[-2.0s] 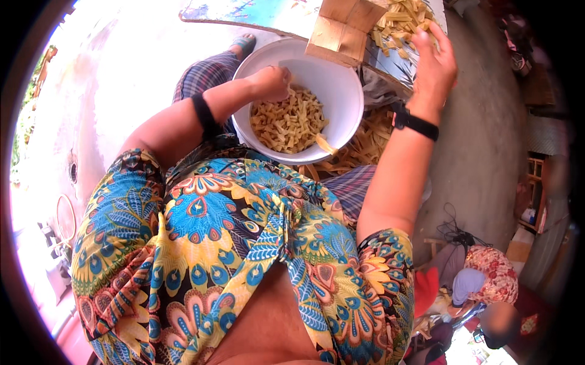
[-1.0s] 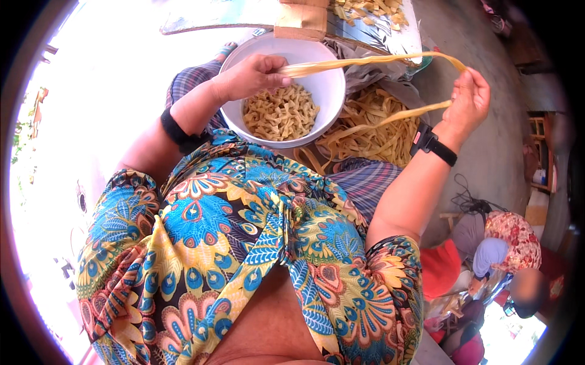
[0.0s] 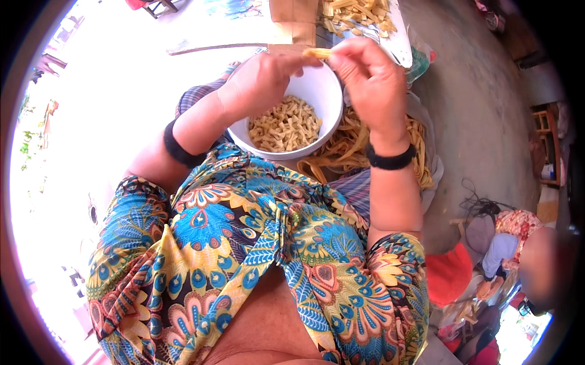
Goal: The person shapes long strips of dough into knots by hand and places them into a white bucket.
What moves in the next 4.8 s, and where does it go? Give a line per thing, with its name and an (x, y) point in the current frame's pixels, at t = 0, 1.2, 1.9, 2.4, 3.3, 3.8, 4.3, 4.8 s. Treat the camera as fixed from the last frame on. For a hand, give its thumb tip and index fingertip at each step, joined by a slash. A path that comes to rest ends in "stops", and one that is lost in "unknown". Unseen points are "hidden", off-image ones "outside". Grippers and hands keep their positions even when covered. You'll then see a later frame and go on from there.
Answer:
long yellow dough strip: (320, 54) (294, 56) (328, 74) (321, 76) (325, 51) (311, 30) (309, 80) (306, 65)
left hand: (293, 71)/(317, 60) (298, 66)/(309, 55) (282, 59)/(296, 71) (289, 68)/(287, 67) (288, 38)/(306, 23) (291, 48)/(314, 25) (305, 45)/(316, 34) (299, 70)/(303, 62)
right hand: (336, 57)/(338, 54) (311, 69)/(315, 63) (344, 66)/(352, 69) (325, 66)/(333, 69) (337, 54)/(342, 47) (312, 59)/(301, 48) (322, 40)/(321, 47) (319, 64)/(328, 61)

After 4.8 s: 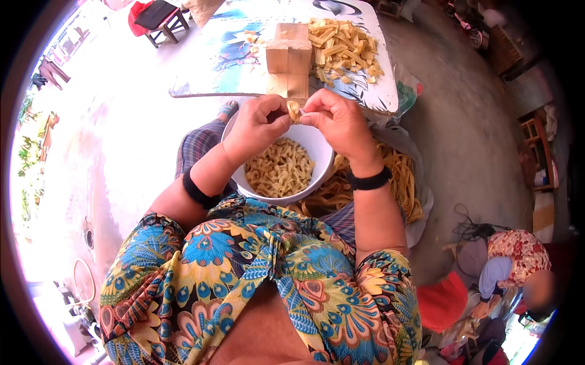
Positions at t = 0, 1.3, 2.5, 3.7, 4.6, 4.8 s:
long yellow dough strip: (294, 111) (296, 85) (299, 75) (329, 111) (307, 109) (298, 84)
small dough knot: hidden hidden hidden (311, 109) (266, 122) (261, 101)
left hand: (288, 118)/(291, 111) (277, 81)/(275, 84) (283, 100)/(310, 71) (295, 114)/(291, 125) (283, 104)/(281, 105) (277, 85)/(275, 86)
right hand: (305, 113)/(313, 110) (309, 85)/(313, 87) (298, 105)/(292, 98) (329, 101)/(335, 102) (310, 101)/(317, 101) (308, 82)/(313, 85)

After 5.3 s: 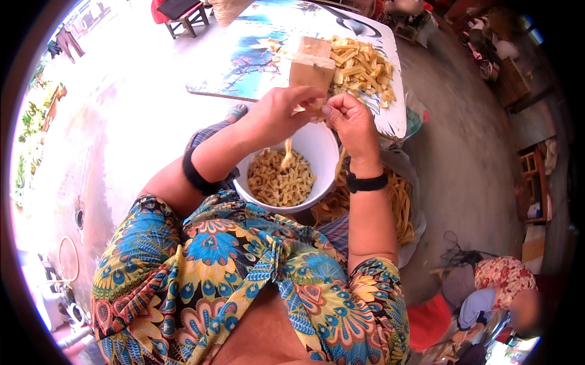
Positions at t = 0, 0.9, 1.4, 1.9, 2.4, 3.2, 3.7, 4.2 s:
long yellow dough strip: (317, 108) (311, 100) (307, 104) (372, 146) (324, 127) (319, 98) (319, 116) (320, 91)
left hand: (313, 112)/(321, 93) (304, 98)/(323, 90) (307, 113)/(320, 106) (292, 117)/(284, 124) (320, 131)/(323, 119) (299, 94)/(297, 92) (280, 99)/(301, 84) (303, 113)/(322, 82)
right hand: (323, 108)/(327, 110) (311, 116)/(311, 115) (315, 115)/(321, 114) (397, 113)/(395, 116) (330, 116)/(334, 121) (325, 96)/(328, 98) (333, 126)/(336, 121) (318, 119)/(310, 109)

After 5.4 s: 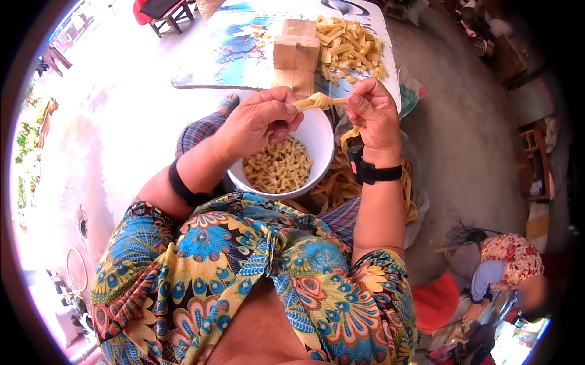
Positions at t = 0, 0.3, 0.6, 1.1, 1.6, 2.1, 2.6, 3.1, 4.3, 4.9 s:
long yellow dough strip: (331, 102) (312, 108) (307, 107) (309, 78) (315, 80) (300, 73) (299, 84) (336, 103) (318, 79) (332, 79)
left hand: (287, 100)/(286, 113) (301, 93)/(306, 100) (291, 105)/(288, 100) (286, 77)/(281, 75) (259, 76)/(283, 69) (288, 81)/(310, 67) (299, 89)/(312, 85) (296, 114)/(299, 122) (282, 78)/(278, 77) (278, 99)/(306, 92)
right hand: (352, 95)/(357, 98) (319, 111)/(330, 108) (318, 105)/(327, 104) (318, 77)/(321, 78) (344, 91)/(348, 83) (296, 102)/(293, 94) (308, 90)/(309, 89) (347, 97)/(352, 98) (325, 80)/(329, 81) (357, 75)/(359, 74)

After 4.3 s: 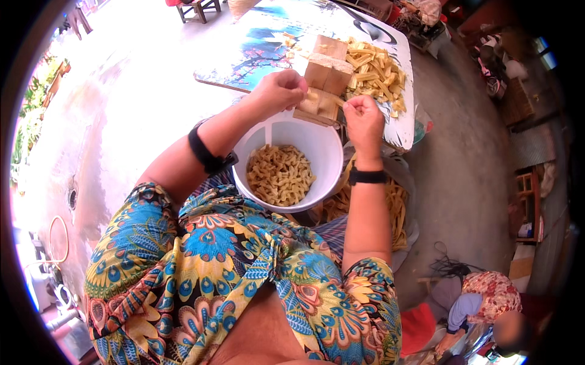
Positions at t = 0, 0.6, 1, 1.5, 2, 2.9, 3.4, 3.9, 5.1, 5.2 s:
long yellow dough strip: (339, 102) (356, 108) (330, 98) (329, 105) (320, 124) (332, 129) (324, 94) (330, 111) stops
small dough knot: hidden hidden hidden hidden hidden (294, 133) (299, 93) (287, 143) hidden hidden
left hand: (307, 95)/(303, 93) (301, 115)/(329, 114) (319, 100)/(338, 96) (331, 110)/(343, 98) (315, 129)/(310, 131) (317, 123)/(316, 121) (311, 89)/(309, 88) (314, 104)/(322, 92) (333, 110)/(346, 96) (332, 111)/(344, 96)
right hand: (346, 104)/(349, 106) (381, 109)/(382, 108) (319, 123)/(318, 118) (345, 108)/(345, 111) (325, 133)/(337, 128) (347, 124)/(351, 129) (335, 94)/(339, 98) (340, 108)/(343, 111) stops

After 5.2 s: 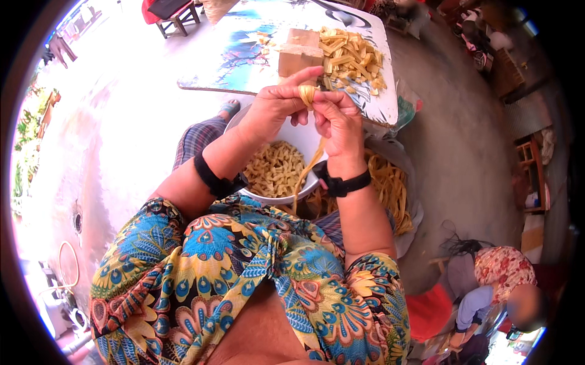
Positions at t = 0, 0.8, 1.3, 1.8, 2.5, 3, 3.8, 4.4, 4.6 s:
long yellow dough strip: (308, 99) (300, 112) (329, 125) (306, 124) (312, 92) (345, 122) (293, 97) (293, 117) (297, 128)
left hand: (309, 100)/(319, 83) (296, 119)/(296, 121) (292, 124)/(291, 130) (297, 119)/(296, 119) (282, 95)/(282, 86) (275, 107)/(299, 105) (269, 95)/(292, 88) (284, 123)/(285, 119) (294, 129)/(294, 135)
right hand: (316, 98)/(318, 97) (304, 123)/(315, 120) (342, 118)/(344, 120) (310, 127)/(319, 124) (321, 93)/(326, 95) (337, 106)/(339, 106) (304, 111)/(309, 108) (300, 128)/(305, 121) (302, 132)/(308, 128)

